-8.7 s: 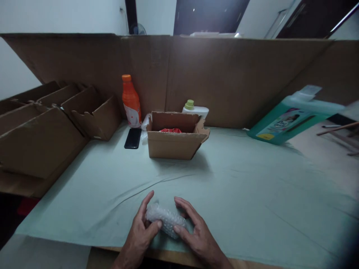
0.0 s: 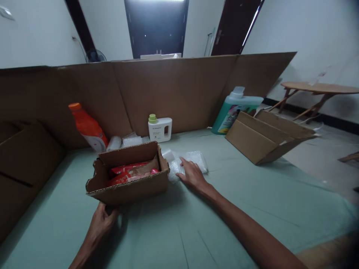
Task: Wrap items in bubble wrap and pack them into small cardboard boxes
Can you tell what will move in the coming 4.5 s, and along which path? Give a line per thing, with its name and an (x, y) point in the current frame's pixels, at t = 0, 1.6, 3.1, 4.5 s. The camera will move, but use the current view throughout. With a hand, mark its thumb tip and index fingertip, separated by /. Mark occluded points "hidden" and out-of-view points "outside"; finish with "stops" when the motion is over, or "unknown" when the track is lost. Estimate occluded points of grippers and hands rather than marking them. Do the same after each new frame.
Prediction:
small cardboard box with red snack packets: (130, 178) (127, 179) (148, 182) (135, 160)
long bubble wrap strip: (188, 163) (189, 165) (209, 195) (199, 190)
left hand: (118, 204)/(113, 202) (118, 207)/(112, 198) (126, 216)/(123, 194) (145, 250)/(150, 233)
right hand: (179, 173)/(177, 162) (209, 177)/(205, 170) unknown

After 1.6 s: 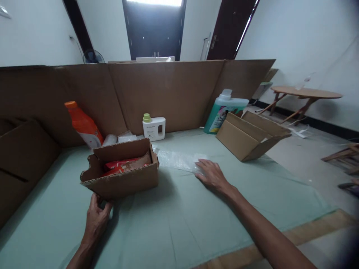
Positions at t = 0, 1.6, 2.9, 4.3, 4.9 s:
small cardboard box with red snack packets: (122, 172) (141, 174) (130, 154) stops
long bubble wrap strip: (181, 161) (196, 186) (189, 183) (210, 197) (215, 206)
left hand: (113, 198)/(107, 190) (120, 207)/(118, 187) (136, 235)/(141, 220) (174, 190)/(177, 182) (178, 167)/(175, 161)

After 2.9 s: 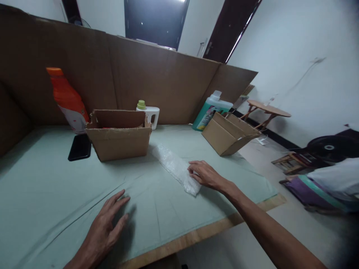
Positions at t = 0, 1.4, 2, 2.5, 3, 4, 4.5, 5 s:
small cardboard box with red snack packets: (120, 136) (120, 136) (120, 136) (120, 136) (123, 129) (120, 131) stops
long bubble wrap strip: (177, 168) (193, 182) (196, 190) (177, 183) stops
left hand: (125, 212)/(130, 200) (162, 174)/(165, 168) (167, 155)/(164, 149) (122, 167)/(121, 154) (109, 147)/(102, 137) (171, 196)/(177, 193) (169, 195)/(174, 193) (169, 194)/(176, 190)
right hand: (192, 173)/(190, 175) (237, 202)/(232, 205) (214, 193)/(216, 198) (189, 175)/(185, 171) (144, 143)/(141, 140) (214, 221)/(197, 209) (213, 211)/(202, 206) (201, 208)/(193, 210)

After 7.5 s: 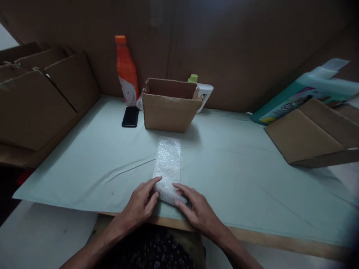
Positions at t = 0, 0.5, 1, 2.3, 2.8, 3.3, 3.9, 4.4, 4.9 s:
small cardboard box with red snack packets: (170, 106) (170, 106) (170, 106) (170, 106) (177, 117) (172, 153) (170, 151) (170, 151) (195, 159)
long bubble wrap strip: (168, 173) (168, 168) (168, 175) (196, 168) (251, 165) (199, 139) (164, 164) (172, 162) (200, 162)
left hand: (156, 191)/(161, 178) (155, 179)/(158, 168) (156, 181)/(160, 169) (170, 145)/(163, 123) (156, 127)/(161, 131) (132, 164)/(140, 155) (134, 163)/(141, 159) (130, 167)/(111, 144) unknown
right hand: (177, 203)/(172, 186) (172, 189)/(171, 176) (177, 191)/(176, 176) (198, 171)/(188, 166) (239, 169)/(236, 162) (203, 149)/(200, 141) (178, 162)/(174, 163) (234, 157)/(232, 153) (204, 186)/(203, 172)

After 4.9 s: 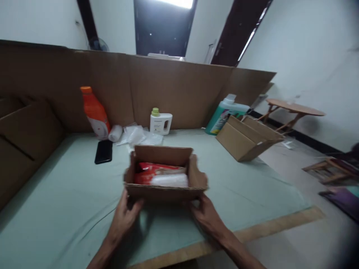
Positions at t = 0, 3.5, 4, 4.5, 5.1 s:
small cardboard box with red snack packets: (164, 179) hidden (243, 153) stops
small cardboard box with tissue packs: (14, 164) outside (73, 215) (136, 183) (138, 178)

